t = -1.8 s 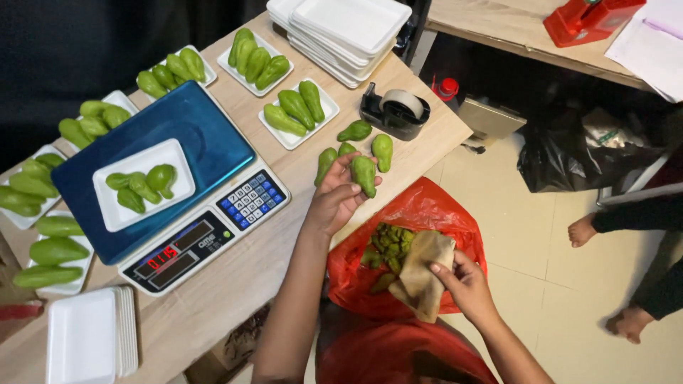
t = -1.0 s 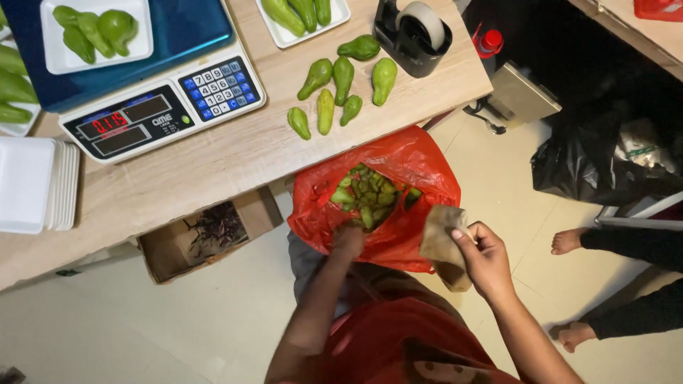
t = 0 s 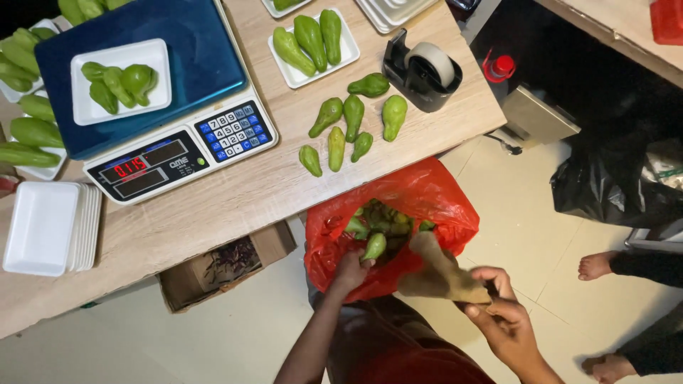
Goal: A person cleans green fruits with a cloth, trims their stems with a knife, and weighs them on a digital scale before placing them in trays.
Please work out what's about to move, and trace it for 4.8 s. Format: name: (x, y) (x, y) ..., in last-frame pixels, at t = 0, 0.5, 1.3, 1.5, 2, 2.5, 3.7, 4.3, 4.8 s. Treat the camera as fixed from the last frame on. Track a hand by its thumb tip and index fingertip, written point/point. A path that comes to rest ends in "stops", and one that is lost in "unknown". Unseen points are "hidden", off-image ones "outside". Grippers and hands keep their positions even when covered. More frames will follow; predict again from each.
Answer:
beige cloth: (440, 274) (444, 236) (361, 175) (373, 148) (366, 173) (370, 172) (357, 185) (322, 261) (300, 252)
large green chayote: (375, 246) (378, 223) (372, 204) (342, 176) (371, 207) hidden (356, 217) (290, 189) (49, 66)
left hand: (372, 260)/(368, 258) (388, 254)/(385, 221) (386, 238)/(368, 186) (364, 208)/(346, 171) (389, 240)/(368, 189) (367, 221)/(362, 190) (374, 228)/(364, 194) (307, 193)/(306, 178) (108, 82)/(65, 55)
right hand: (470, 308)/(479, 325) (472, 309)/(433, 204) (393, 160)/(387, 162) (361, 189)/(349, 163) (373, 160)/(360, 166) (360, 201)/(354, 185) (362, 166)/(361, 177) (311, 194)/(305, 203) (286, 229)/(283, 233)

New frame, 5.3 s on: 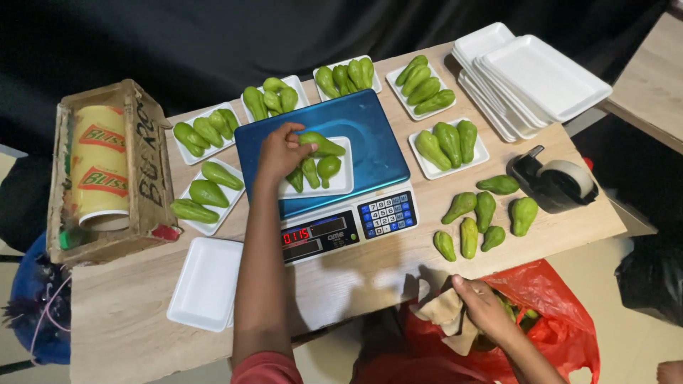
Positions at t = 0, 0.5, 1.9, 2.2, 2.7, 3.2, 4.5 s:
beige cloth: (448, 315) (418, 273) (401, 220) (393, 220) (363, 217) (353, 216) (360, 209)
large green chayote: (320, 144) (321, 145) (344, 163) (343, 151) stops
round green chayote: (329, 167) (329, 167) (392, 176) (383, 179) (353, 178) (345, 171) (329, 168)
slender green chayote: (311, 172) (311, 172) (311, 172) (311, 172) (326, 145) stops
left hand: (315, 146)/(305, 131) (297, 154)/(297, 143) (339, 153)/(360, 160) (332, 138)/(345, 128) (332, 147)/(324, 135) (355, 179)/(344, 163) (317, 164)/(324, 154)
right hand: (455, 278)/(474, 300) (406, 252)/(391, 227) (384, 193)/(400, 168) (373, 195)/(389, 170) (344, 196)/(357, 168) (335, 195)/(349, 166) (340, 179)/(355, 140)

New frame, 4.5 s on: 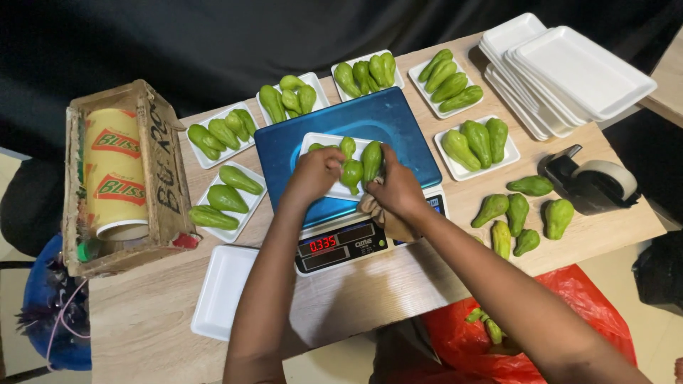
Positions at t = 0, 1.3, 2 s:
left hand: (338, 170)/(346, 160) (354, 172)/(341, 163) (355, 155)/(337, 154)

